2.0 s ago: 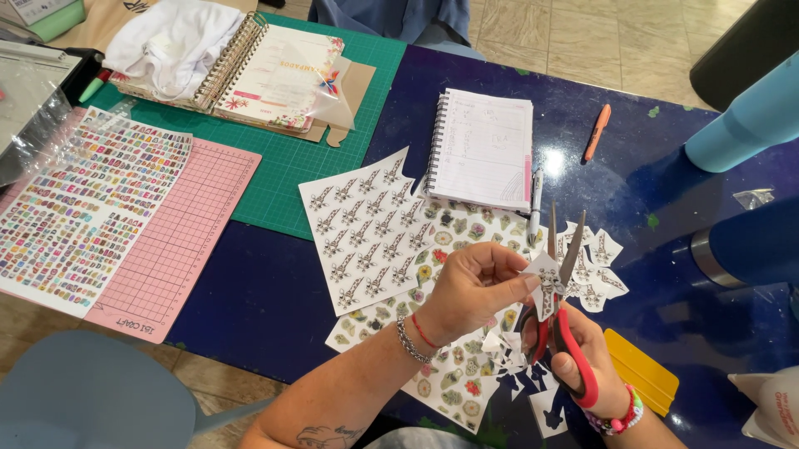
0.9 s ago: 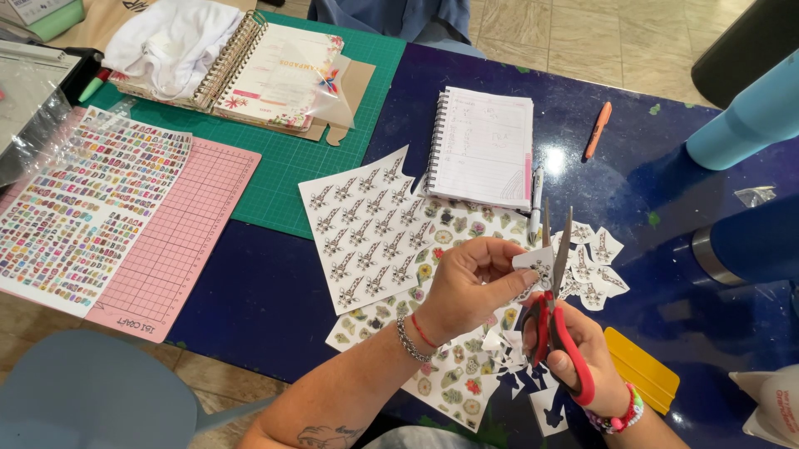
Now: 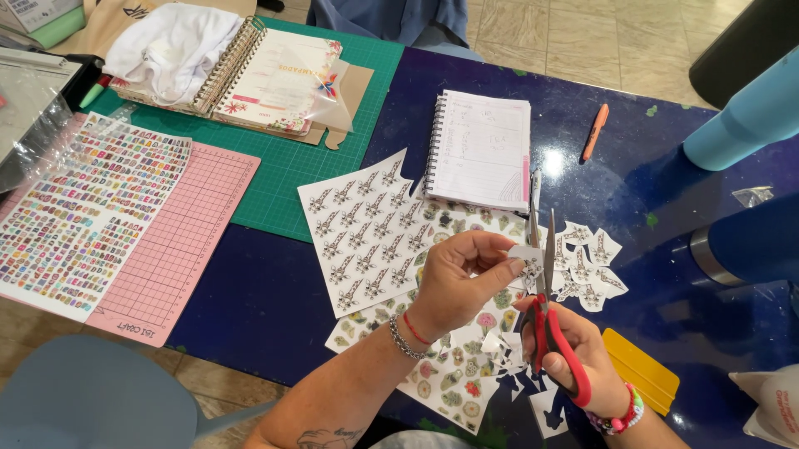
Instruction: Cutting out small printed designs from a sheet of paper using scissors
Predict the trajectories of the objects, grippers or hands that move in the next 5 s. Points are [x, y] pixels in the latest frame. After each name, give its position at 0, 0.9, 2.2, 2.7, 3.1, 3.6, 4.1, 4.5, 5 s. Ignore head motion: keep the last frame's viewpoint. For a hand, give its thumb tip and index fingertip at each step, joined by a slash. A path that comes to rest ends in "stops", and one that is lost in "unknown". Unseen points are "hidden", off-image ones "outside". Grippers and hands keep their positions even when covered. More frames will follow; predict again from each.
small paper cutout with printed design: [527, 264] [533, 273] [513, 258] [511, 253] [517, 263] [519, 266] [515, 265] [515, 264] [522, 265]
left hand: [521, 267]/[516, 249] [539, 289]/[538, 275] [519, 265]/[513, 252] [519, 264]/[507, 252] [523, 271]/[519, 257] [526, 275]/[519, 261] [523, 274]/[522, 262] [523, 274]/[519, 262] [528, 278]/[523, 262]
right hand: [548, 357]/[516, 303] [551, 357]/[523, 320] [545, 362]/[509, 310] [542, 365]/[507, 314] [552, 369]/[504, 304] [556, 365]/[512, 304] stops

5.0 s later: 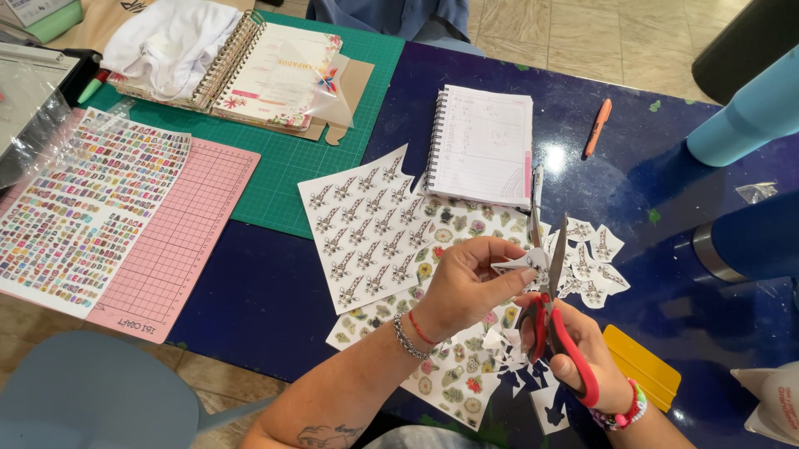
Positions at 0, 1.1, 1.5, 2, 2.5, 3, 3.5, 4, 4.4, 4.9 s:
small paper cutout with printed design: [524, 263] [542, 273] [545, 276] [546, 279] [541, 269] [534, 264] [521, 261] [527, 266] [525, 262] [523, 254]
left hand: [530, 276]/[525, 260] [533, 282]/[528, 288] [538, 287]/[526, 297] [543, 292]/[524, 303] [526, 272]/[522, 278] [517, 262]/[514, 269] [533, 276]/[531, 275] [539, 284]/[533, 286] [531, 276]/[511, 291] [521, 266]/[508, 274]
right hand: [559, 357]/[515, 301] [562, 359]/[529, 325] [562, 358]/[534, 340] [563, 355]/[535, 341] [563, 355]/[525, 300] [557, 357]/[521, 302] [550, 358]/[518, 303] [558, 358]/[521, 302] [558, 359]/[521, 301] [552, 361]/[515, 306]

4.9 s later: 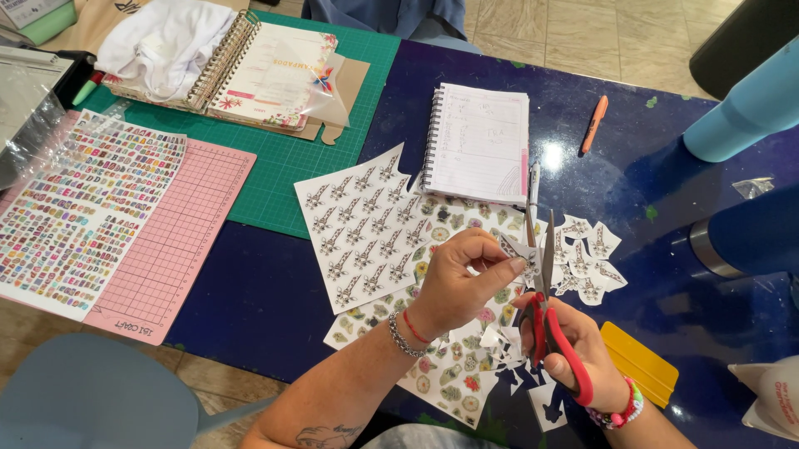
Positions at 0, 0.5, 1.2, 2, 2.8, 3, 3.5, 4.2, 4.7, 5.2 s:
small paper cutout with printed design: [521, 252] [525, 251] [521, 261] [511, 264] [511, 263] [512, 262] [520, 262] [529, 272] stops
left hand: [519, 264]/[506, 272] [521, 265]/[511, 272] [527, 277]/[500, 289] [515, 284]/[485, 288] [515, 279]/[487, 282] [514, 279]/[487, 283] [517, 276]/[502, 284] [530, 288]/[513, 297] [531, 291]/[508, 299] [538, 297]/[529, 300]
right hand: [551, 359]/[513, 304] [549, 359]/[512, 305] [553, 363]/[512, 301] [556, 369]/[508, 314] [555, 371]/[507, 317] [555, 371]/[507, 317] [556, 370]/[501, 312] [569, 375]/[511, 336] [563, 371]/[523, 336] [563, 367]/[526, 331]

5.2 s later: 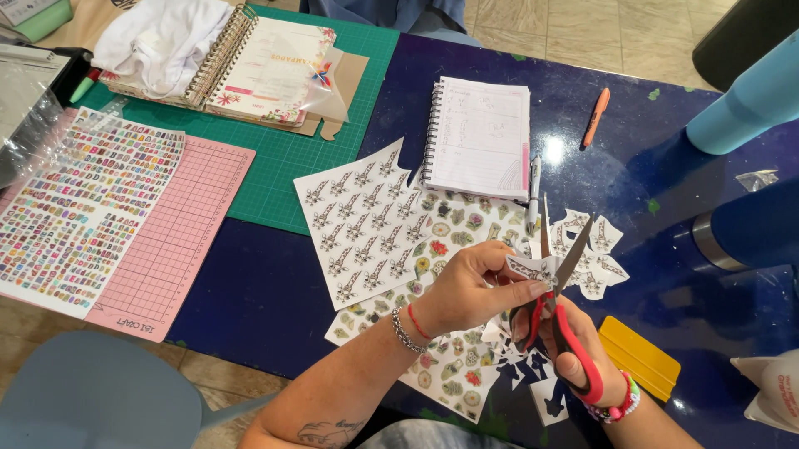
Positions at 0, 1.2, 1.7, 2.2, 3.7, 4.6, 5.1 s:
small paper cutout with printed design: [532, 269] [523, 263] [528, 259] [531, 255] [527, 258] stops
left hand: [539, 289]/[531, 292] [530, 282]/[498, 292] [531, 278]/[514, 289] [525, 265]/[516, 272] [525, 271]/[510, 279] [519, 270]/[504, 274] [518, 268]/[504, 274]
right hand: [565, 358]/[528, 323] [558, 354]/[522, 331] [559, 352]/[521, 321] [555, 352]/[515, 296] [551, 350]/[512, 293] [548, 357]/[509, 303] [548, 358]/[508, 307]

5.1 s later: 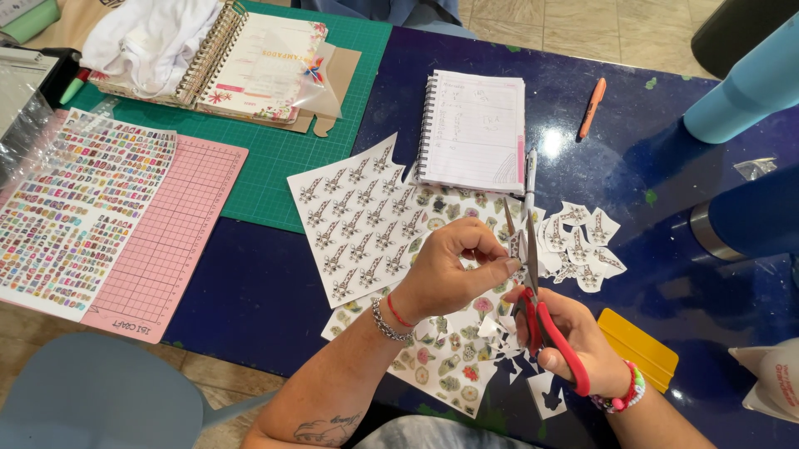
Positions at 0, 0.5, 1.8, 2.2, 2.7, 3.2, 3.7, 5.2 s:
small paper cutout with printed design: [518, 249] [524, 264] [526, 268] [527, 267] [525, 262] [524, 262] [524, 265] [519, 258]
left hand: [514, 263]/[501, 270] [525, 269]/[492, 283] [528, 273]/[522, 281] [527, 272]/[518, 280] [524, 266]/[499, 282] [523, 267]/[500, 282] [522, 269]/[503, 284] [532, 275]/[522, 287]
right hand: [545, 354]/[505, 302] [560, 356]/[516, 328] [557, 351]/[520, 322] [556, 351]/[510, 302] [553, 345]/[511, 294] [550, 344]/[509, 293] [551, 348]/[512, 301] [549, 348]/[516, 308]

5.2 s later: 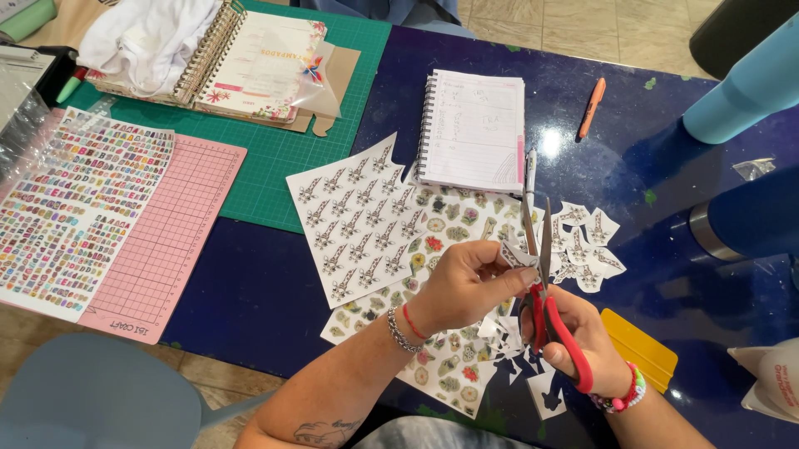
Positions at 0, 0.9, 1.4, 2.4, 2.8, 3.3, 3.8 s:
small paper cutout with printed design: [519, 258] [525, 246] [520, 243] [526, 246] [529, 249] [527, 246] [523, 242]
left hand: [532, 275]/[522, 287] [521, 261]/[512, 272] [515, 256]/[505, 268] [517, 257]/[504, 271] [520, 261]/[505, 275] [517, 258]/[508, 270] [513, 255]/[508, 261]
right hand: [550, 349]/[516, 308] [553, 350]/[515, 294] [551, 351]/[513, 297] [551, 350]/[509, 291] [552, 346]/[513, 289] [553, 346]/[514, 293] [549, 348]/[512, 298]

